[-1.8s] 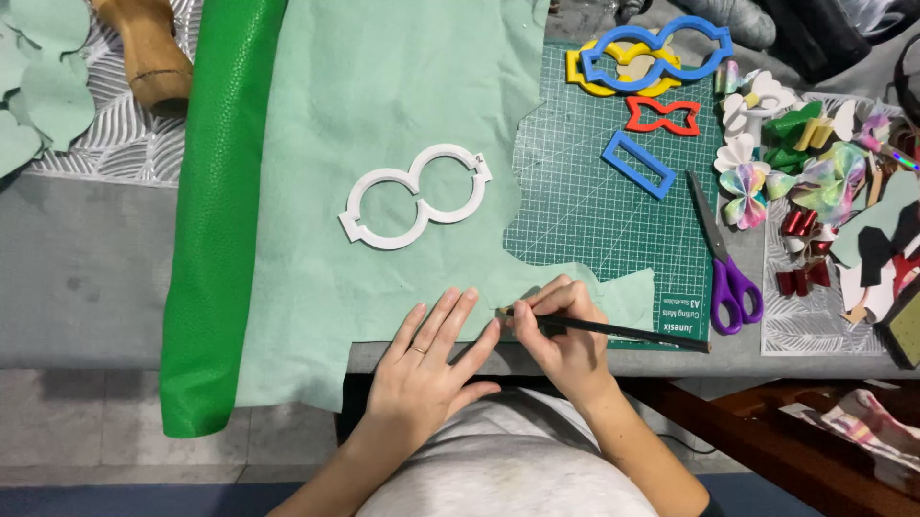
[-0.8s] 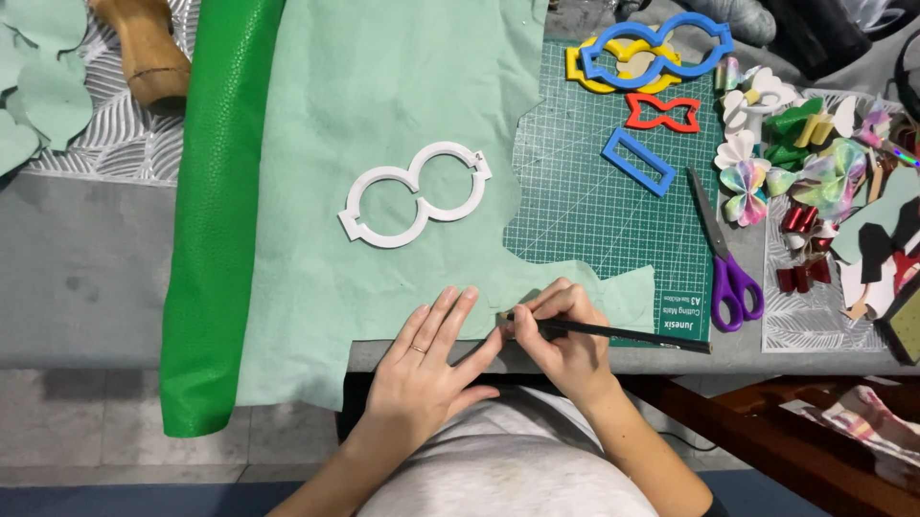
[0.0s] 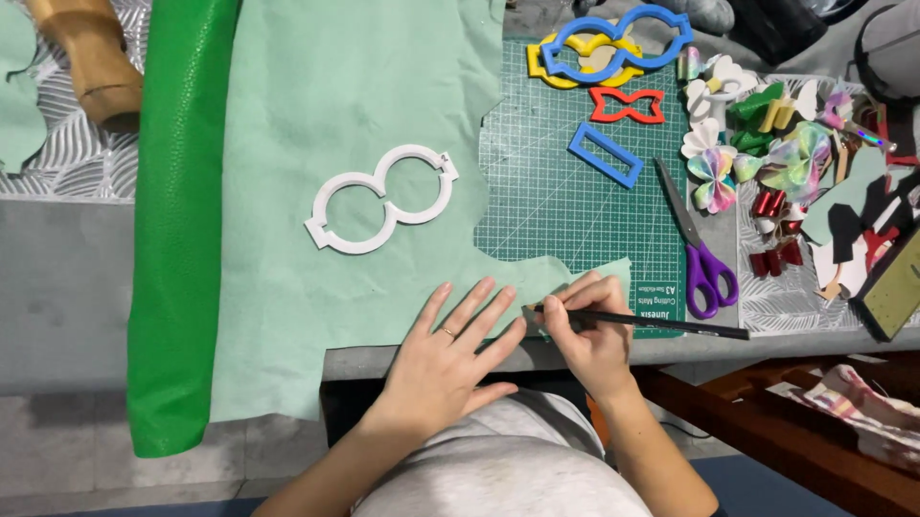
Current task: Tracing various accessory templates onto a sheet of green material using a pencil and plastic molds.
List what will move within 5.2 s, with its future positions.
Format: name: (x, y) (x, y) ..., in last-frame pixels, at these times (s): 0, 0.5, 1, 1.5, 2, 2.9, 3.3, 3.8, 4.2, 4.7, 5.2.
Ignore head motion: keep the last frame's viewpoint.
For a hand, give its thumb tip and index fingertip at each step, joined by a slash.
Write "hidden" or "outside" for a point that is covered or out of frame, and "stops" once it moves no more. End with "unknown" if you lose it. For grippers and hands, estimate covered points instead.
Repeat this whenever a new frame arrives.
black pencil: (637, 320) (631, 327) (629, 329) (667, 312) (545, 304) (525, 310) (528, 312) (576, 339) (519, 422) (537, 361) (663, 86)
white double-loop bow template: (382, 198) (382, 198) (382, 198) (382, 198) (382, 198) (382, 198) (382, 198) (382, 198) (368, 196) (477, 341) (635, 50)
left hand: (509, 391)/(520, 322) (506, 390)/(519, 321) (507, 390)/(517, 319) (497, 402)/(494, 339) (443, 412)/(429, 335) (435, 410)/(430, 331) (435, 411)/(433, 330) (426, 417)/(420, 327) (377, 243)/(313, 151) (454, 372)/(437, 307) (368, 405)/(348, 372)
right hand: (548, 301)/(572, 303) (546, 298)/(571, 305) (539, 304)/(566, 309) (580, 288)/(607, 287) (447, 300)/(471, 300) (437, 304)/(460, 305) (439, 305)/(464, 309) (480, 306)/(510, 310) (447, 357)/(464, 366) (498, 359)/(486, 291) (641, 88)/(637, 9)

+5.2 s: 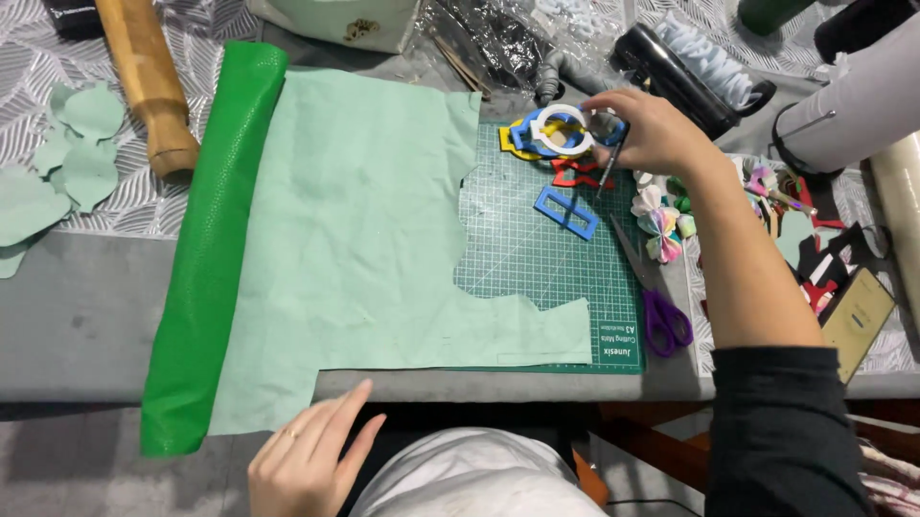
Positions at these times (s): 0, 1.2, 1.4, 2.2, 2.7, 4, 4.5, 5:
black pencil: (614, 155) (601, 159) (601, 162) (636, 199) (536, 312) (532, 328) stops
white double-loop bow template: (586, 129) (572, 112) stops
red bow-tail template: (582, 174) (582, 174) (582, 174) (594, 154) (462, 293) (460, 284) stops
left hand: (374, 415)/(358, 381) (338, 412)/(332, 398) (331, 419)/(325, 402) (396, 329)/(385, 289) (457, 328)/(444, 273) (441, 315)/(443, 282) stops
right hand: (598, 157)/(587, 102) (582, 157)/(582, 131) (585, 150)/(583, 133) (623, 164)/(619, 151) (501, 292)/(491, 272) (494, 321)/(500, 289) (499, 319)/(505, 285) (501, 317)/(505, 283)

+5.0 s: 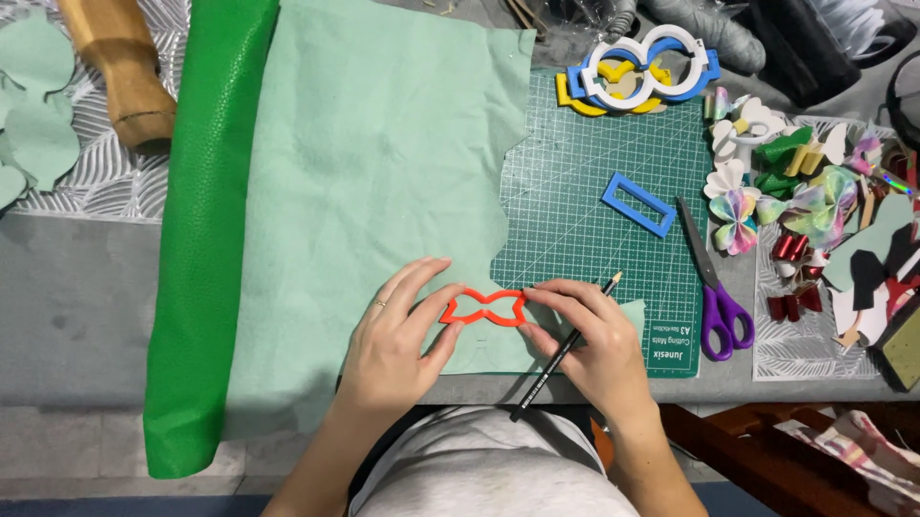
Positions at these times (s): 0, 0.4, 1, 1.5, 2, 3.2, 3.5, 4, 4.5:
black pencil: (566, 346) (566, 345) (567, 342) (568, 341) (608, 325) (541, 363) (563, 370) (595, 347) (589, 350)
left hand: (456, 326)/(461, 288) (457, 326)/(462, 289) (458, 323)/(460, 286) (470, 322)/(471, 288) stops
right hand: (525, 328)/(532, 290) (526, 327)/(531, 291) (526, 325)/(532, 289) (527, 326)/(532, 289) (564, 317)/(552, 314) (470, 323)/(492, 320) (490, 320)/(516, 326) (514, 310)/(542, 316) (526, 303)/(548, 313)

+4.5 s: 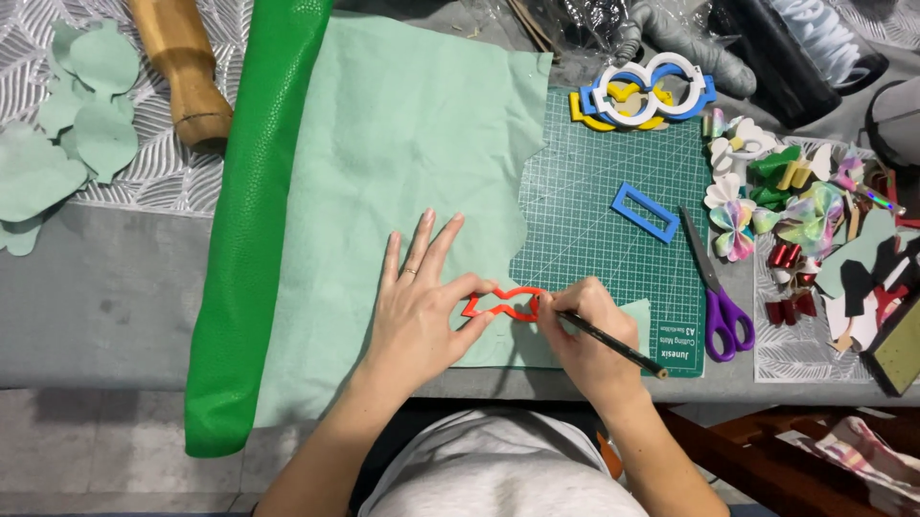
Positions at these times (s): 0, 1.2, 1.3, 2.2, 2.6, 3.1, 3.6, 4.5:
black pencil: (601, 337) (592, 315) (580, 313) (572, 275) (592, 270) (601, 301) (598, 293) (758, 354)
red bow-tail template: (503, 302) (503, 297) (499, 300) (489, 299) (501, 296) (503, 296) (502, 295) (351, 265)
left hand: (490, 317)/(483, 295) (487, 314)/(485, 290) (483, 316)/(483, 292) (486, 314)/(486, 288) (488, 312)/(483, 288) (489, 311)/(482, 289) (489, 310)/(482, 290) (342, 298)/(317, 259)
right hand: (540, 295)/(562, 303) (521, 303)/(545, 302) (506, 299)/(527, 301) (506, 295)/(526, 290) (525, 288)/(545, 283) (539, 310)/(561, 303) (532, 298)/(556, 293) (681, 309)/(707, 302)

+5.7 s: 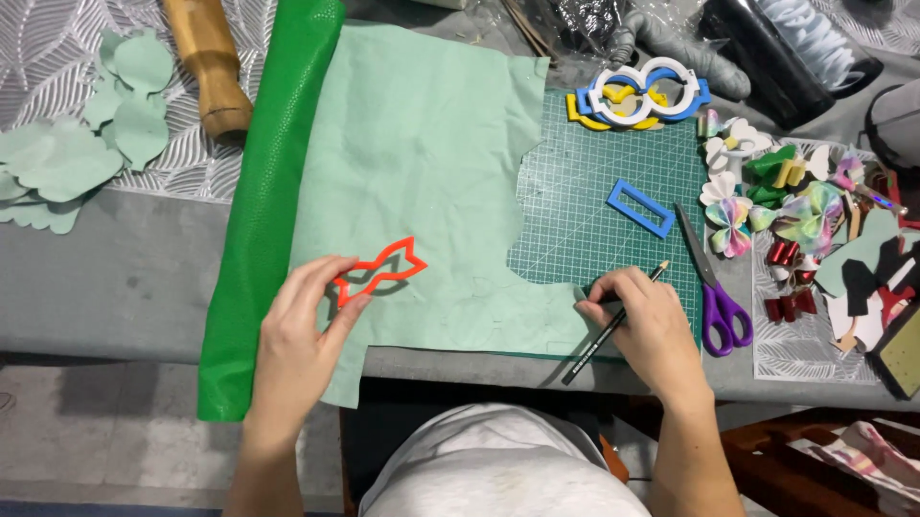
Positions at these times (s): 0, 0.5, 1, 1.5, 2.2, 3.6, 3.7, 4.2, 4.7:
black pencil: (615, 322) (637, 295) (643, 280) (545, 337) (523, 331) (556, 335) (608, 339) (614, 293) (518, 338)
red bow-tail template: (379, 270) (410, 265) (407, 263) (440, 312) stops
green faux leather sheet: (407, 192) (419, 188) (417, 188) (408, 173) stops
left hand: (365, 298)/(345, 261) (399, 289)/(382, 256) (399, 288)/(380, 254) (424, 333)/(422, 294) (420, 341)/(416, 298) (432, 333)/(428, 307) stops
right hand: (579, 311)/(598, 298) (607, 276)/(626, 266) (607, 271)/(623, 252) (509, 316)/(515, 286) (482, 331)/(483, 296) (500, 328)/(501, 287) (561, 295)/(537, 282) (542, 292)/(551, 284) (485, 329)/(487, 297)

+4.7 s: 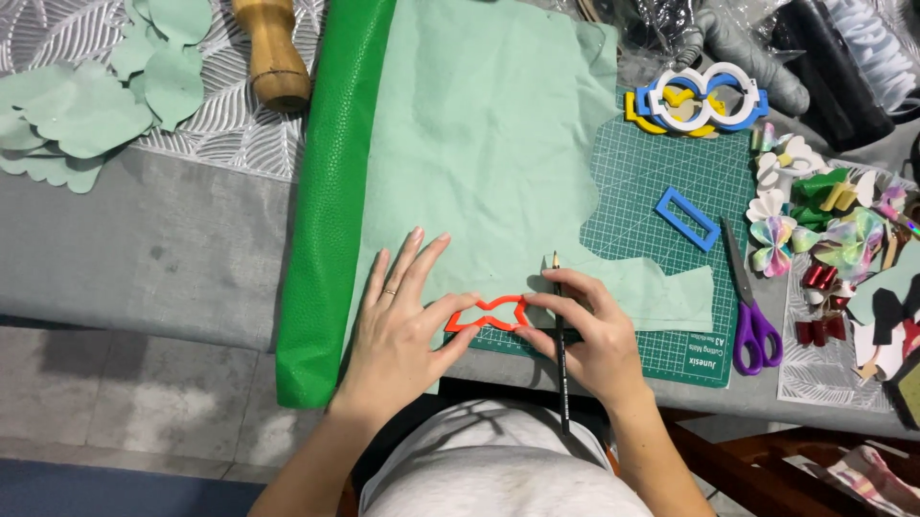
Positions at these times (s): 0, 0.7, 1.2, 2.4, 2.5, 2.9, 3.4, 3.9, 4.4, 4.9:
black pencil: (559, 342) (614, 352) (563, 314) (569, 363) (573, 364) (588, 349) (617, 329) (564, 314) (558, 311) (579, 265)
right hand: (523, 330)/(531, 297) (569, 313)/(549, 293) (487, 308)/(511, 309) (493, 321)/(521, 323) (495, 320)/(523, 324) (508, 313)/(534, 319) (529, 298)/(553, 307) (487, 306)/(511, 308) (481, 312)/(505, 311) (505, 293)/(531, 290)

